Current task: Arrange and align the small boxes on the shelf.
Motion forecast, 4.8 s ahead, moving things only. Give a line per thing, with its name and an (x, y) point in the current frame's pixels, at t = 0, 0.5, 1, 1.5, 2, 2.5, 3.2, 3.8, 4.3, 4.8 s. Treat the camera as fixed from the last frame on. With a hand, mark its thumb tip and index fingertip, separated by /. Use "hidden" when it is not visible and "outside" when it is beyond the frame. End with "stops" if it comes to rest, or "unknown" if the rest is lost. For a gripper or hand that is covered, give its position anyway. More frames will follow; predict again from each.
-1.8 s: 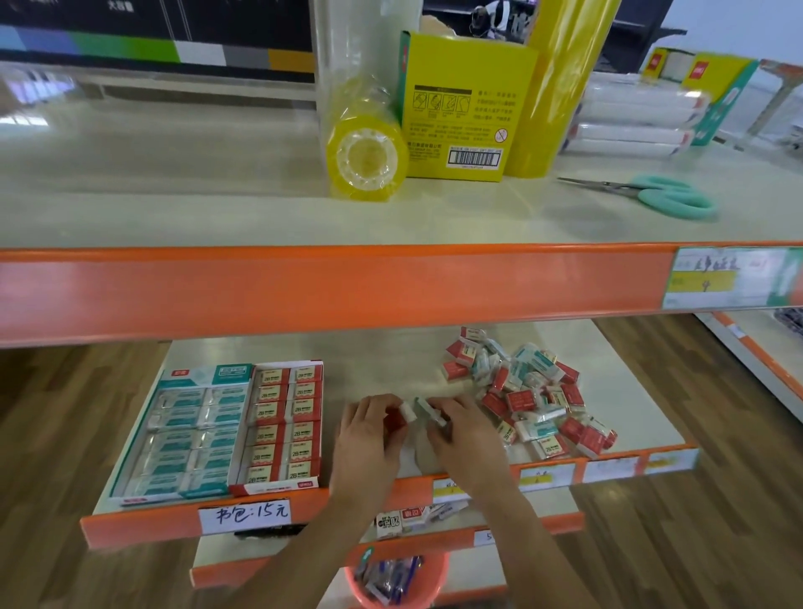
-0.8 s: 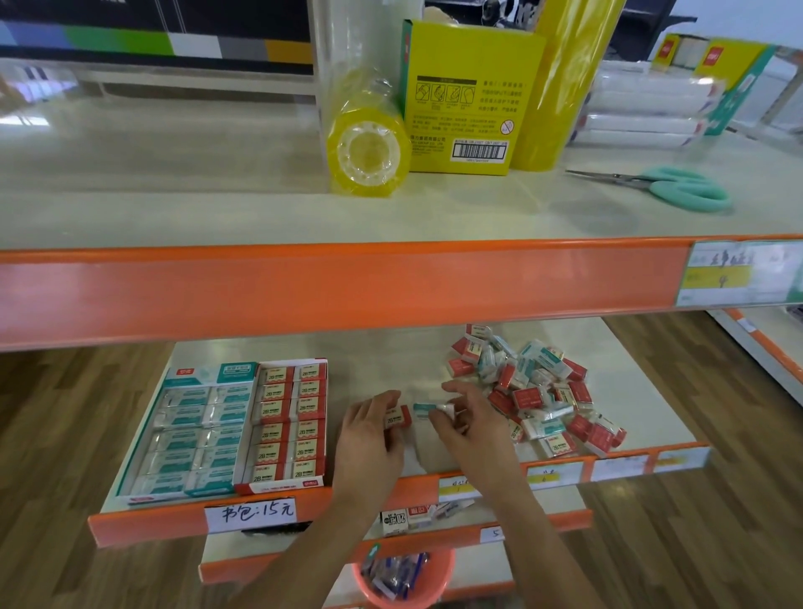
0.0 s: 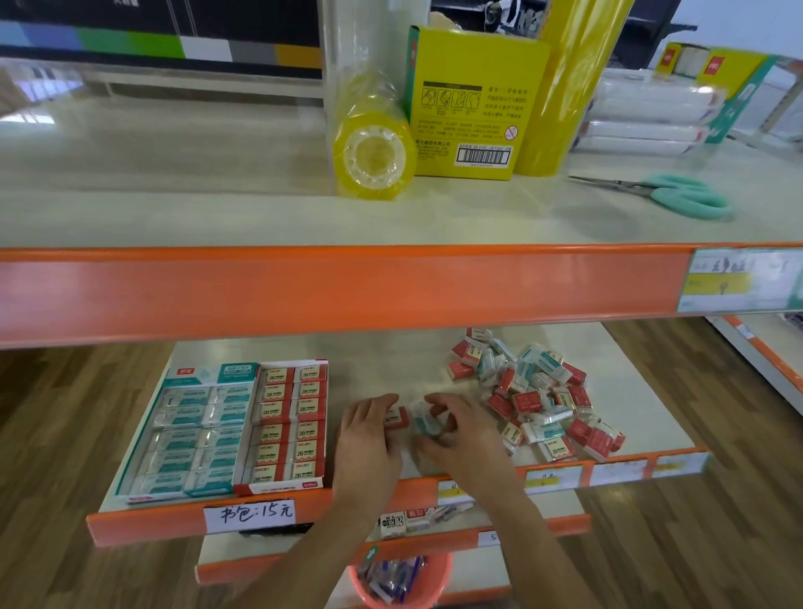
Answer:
small red eraser box: (397, 418) (398, 422) (298, 418) hidden hidden hidden hidden hidden hidden hidden
small teal eraser box: (428, 421) (434, 411) (351, 401) (320, 394) (212, 439) hidden hidden hidden hidden hidden
small teal eraser box: hidden hidden hidden hidden hidden hidden hidden hidden (445, 428) (431, 420)
left hand: (384, 434)/(395, 394) (399, 424)/(397, 393) (294, 432)/(300, 396) (276, 431)/(284, 396) (192, 446)/(191, 429) (200, 439)/(197, 412) (408, 414)/(411, 383) (441, 400)/(439, 364) (402, 411)/(395, 395) (388, 420)/(389, 379)
right hand: (415, 439)/(428, 401) (432, 423)/(437, 397) (352, 411)/(355, 382) (316, 405)/(319, 376) (214, 437)/(211, 422) (242, 418)/(234, 409) (441, 398)/(454, 365) (453, 405)/(456, 383) (427, 430)/(431, 392) (431, 435)/(436, 389)

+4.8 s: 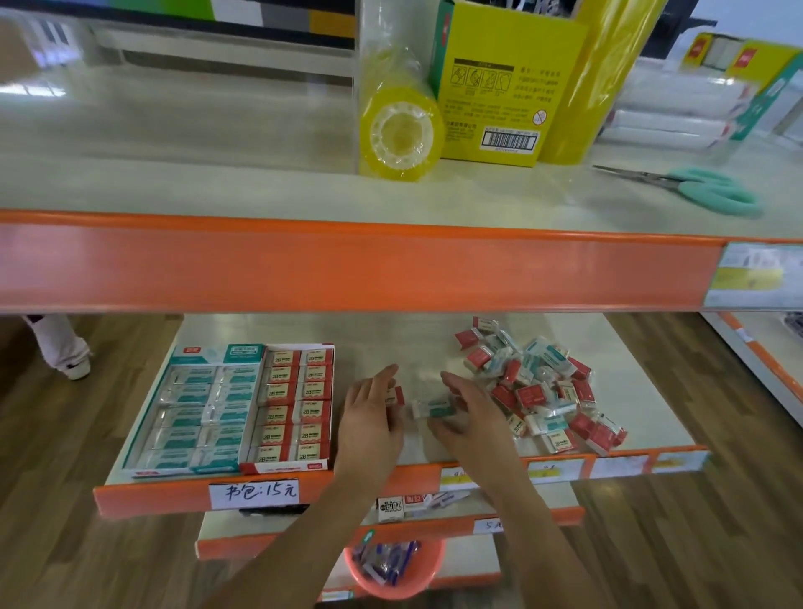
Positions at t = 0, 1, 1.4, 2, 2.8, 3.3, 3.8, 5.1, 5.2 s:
small red eraser box: (394, 397) (355, 398) (270, 404) (272, 411) hidden hidden hidden hidden hidden
small teal eraser box: (435, 408) (402, 396) (333, 395) (316, 393) (174, 417) (188, 415) hidden hidden hidden
left hand: (392, 406)/(395, 365) (355, 416)/(356, 373) (263, 421)/(273, 378) (265, 429)/(280, 398) (155, 442)/(131, 392) (178, 425)/(167, 394) (332, 409)/(335, 380) (449, 426)/(442, 405) (431, 424)/(433, 397)
right hand: (435, 423)/(442, 377) (400, 406)/(404, 378) (328, 405)/(333, 377) (313, 405)/(313, 372) (176, 422)/(171, 407) (195, 409)/(192, 397) (408, 400)/(406, 388) (489, 436)/(486, 409) (481, 439)/(479, 402)

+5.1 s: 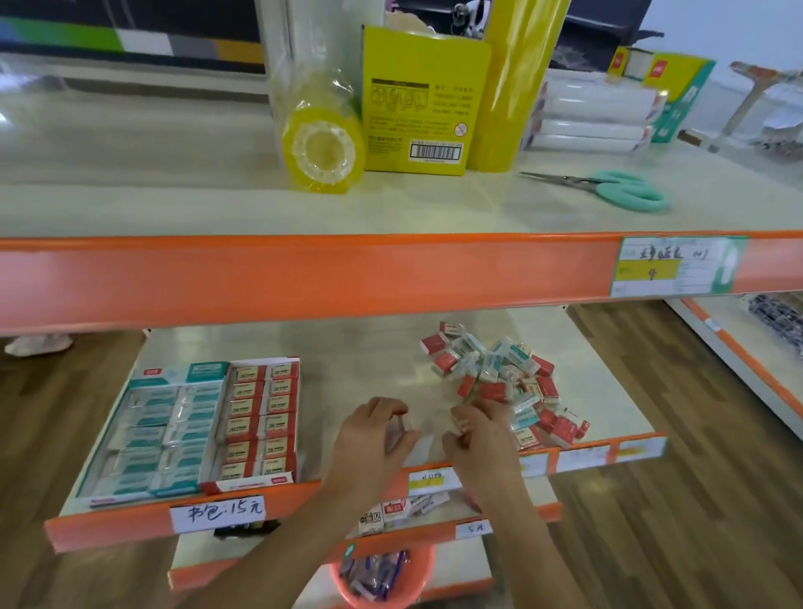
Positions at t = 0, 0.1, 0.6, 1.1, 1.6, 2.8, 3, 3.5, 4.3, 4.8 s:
small red eraser box: (394, 431) (390, 422) (375, 429) (380, 437) (263, 430) hidden hidden hidden hidden hidden
small red eraser box: (462, 433) (453, 434) (432, 425) (422, 425) (316, 431) hidden hidden hidden hidden hidden
small teal eraser box: hidden hidden hidden hidden hidden hidden hidden hidden (401, 417) (370, 435)
small red eraser box: (493, 390) (493, 390) (493, 390) (493, 390) (493, 390) (493, 390) (490, 391) (483, 393) (465, 404) (417, 424)
left hand: (414, 431)/(407, 411) (397, 430)/(398, 403) (375, 442)/(377, 396) (376, 437)/(385, 415) (265, 440)/(268, 423) (330, 421)/(337, 405) (384, 421)/(391, 401) (460, 389)/(475, 348) (408, 421)/(412, 411) (371, 443)/(377, 430)
right hand: (456, 438)/(454, 412) (448, 442)/(446, 405) (425, 432)/(432, 410) (416, 432)/(417, 413) (311, 441)/(319, 431) (391, 413)/(391, 393) (432, 412)/(439, 387) (468, 400)/(499, 358) (454, 428)/(458, 388) (409, 446)/(423, 399)

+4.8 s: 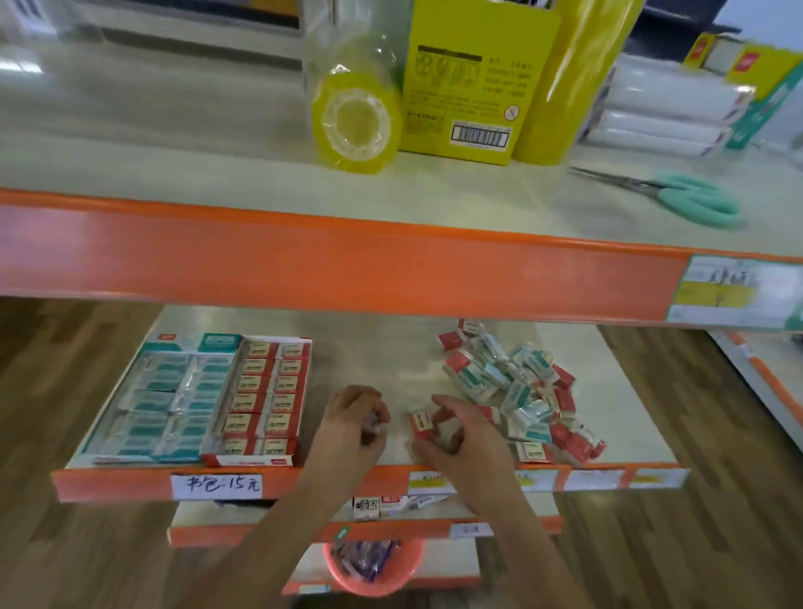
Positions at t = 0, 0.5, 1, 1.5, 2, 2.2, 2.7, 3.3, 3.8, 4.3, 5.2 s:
small teal eraser box: (375, 427) (380, 423) (331, 411) (146, 413) (139, 417) hidden hidden hidden hidden hidden hidden
small red eraser box: (424, 423) (427, 421) (374, 412) (226, 412) (209, 405) (220, 406) (245, 414) (220, 442) hidden hidden hidden
small red eraser box: hidden hidden (485, 416) (485, 416) (485, 416) (485, 416) (485, 416) (485, 416) (485, 416) (485, 416) (420, 413)
left hand: (374, 435)/(382, 423) (371, 437)/(380, 385) (325, 422)/(330, 374) (149, 425)/(158, 388) (133, 415)/(153, 397) (146, 419)/(164, 405) (137, 430)/(159, 396) (166, 408)/(155, 391) (241, 401)/(240, 385) (356, 417)/(356, 395) (431, 429)/(430, 409)
right hand: (413, 444)/(434, 397) (426, 439)/(428, 407) (370, 425)/(376, 405) (227, 422)/(234, 399) (207, 414)/(218, 389) (219, 417)/(233, 394) (247, 426)/(252, 398) (230, 440)/(216, 433) (295, 418)/(276, 411) (420, 421)/(419, 403) (464, 441)/(459, 413)

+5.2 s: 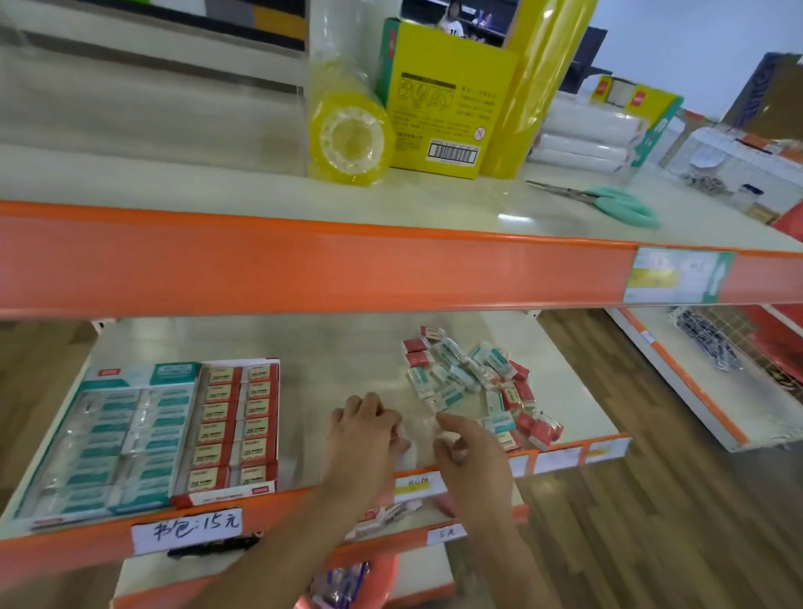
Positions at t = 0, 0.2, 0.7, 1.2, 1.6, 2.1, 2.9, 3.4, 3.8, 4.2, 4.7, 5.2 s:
small red eraser box: (395, 421) (381, 422) (355, 435) (353, 431) (345, 429) (248, 461) hidden hidden hidden hidden hidden hidden
small teal eraser box: (449, 436) (433, 428) (409, 427) (413, 433) (389, 423) (296, 435) (248, 427) (143, 462) (141, 462) hidden hidden hidden
small teal eraser box: hidden (415, 380) (415, 380) (415, 380) (415, 380) (415, 380) (415, 380) (415, 380) (415, 380) (415, 380) (415, 380) (396, 395)
left hand: (411, 434)/(406, 415) (393, 433)/(387, 412) (357, 441)/(356, 404) (354, 438)/(353, 402) (337, 444)/(346, 413) (232, 469)/(250, 434) (180, 458)/(189, 431) (93, 478)/(91, 438) (125, 469)/(124, 429) (144, 452)/(156, 409) (321, 422)/(329, 391) (418, 418)/(424, 382)
right hand: (442, 442)/(434, 415) (443, 442)/(435, 403) (417, 436)/(415, 415) (405, 443)/(410, 421) (381, 432)/(384, 414) (288, 449)/(288, 428) (240, 441)/(246, 416) (127, 472)/(136, 448) (151, 455)/(143, 445) (206, 430)/(192, 420) (373, 410)/(368, 391) (433, 415)/(438, 389)

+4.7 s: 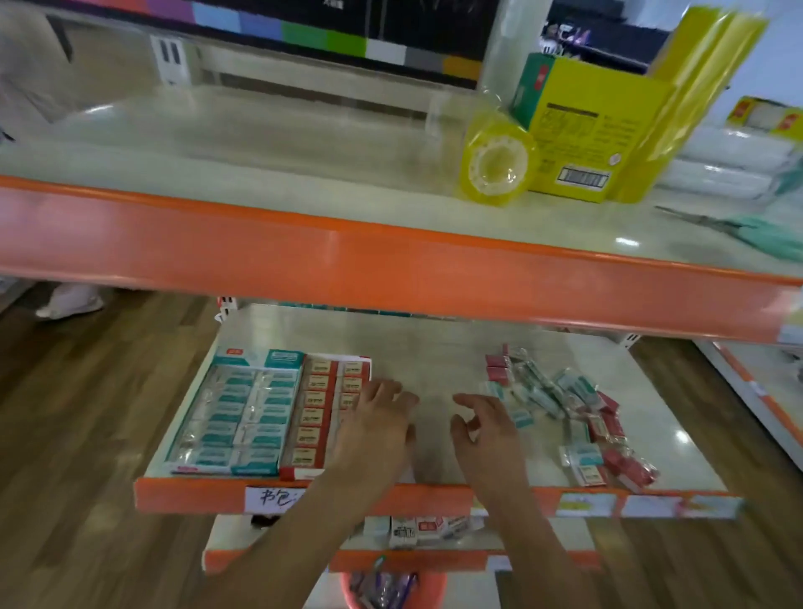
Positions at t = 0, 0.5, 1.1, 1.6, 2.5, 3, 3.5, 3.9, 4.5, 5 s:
small teal eraser box: (494, 392) (475, 406) (451, 424) (449, 419) (461, 423) (368, 417) (205, 434) (209, 444) hidden hidden
small teal eraser box: (519, 418) (511, 424) (501, 430) (502, 425) (506, 424) (426, 414) (268, 442) (258, 448) (256, 462) hidden
left hand: (408, 422)/(416, 394) (500, 434)/(507, 399) (449, 439)/(450, 406) (452, 430)/(447, 390) (451, 437)/(457, 402) (352, 430)/(368, 387) (182, 437)/(209, 399) (191, 441)/(218, 417) (197, 447)/(223, 437) (288, 420)/(298, 401)
right hand: (456, 418)/(452, 399) (514, 434)/(520, 409) (493, 436)/(499, 415) (498, 432)/(500, 414) (504, 432)/(505, 412) (422, 425)/(420, 405) (261, 450)/(264, 425) (248, 455)/(245, 437) (240, 461)/(235, 446) (334, 413)/(332, 401)

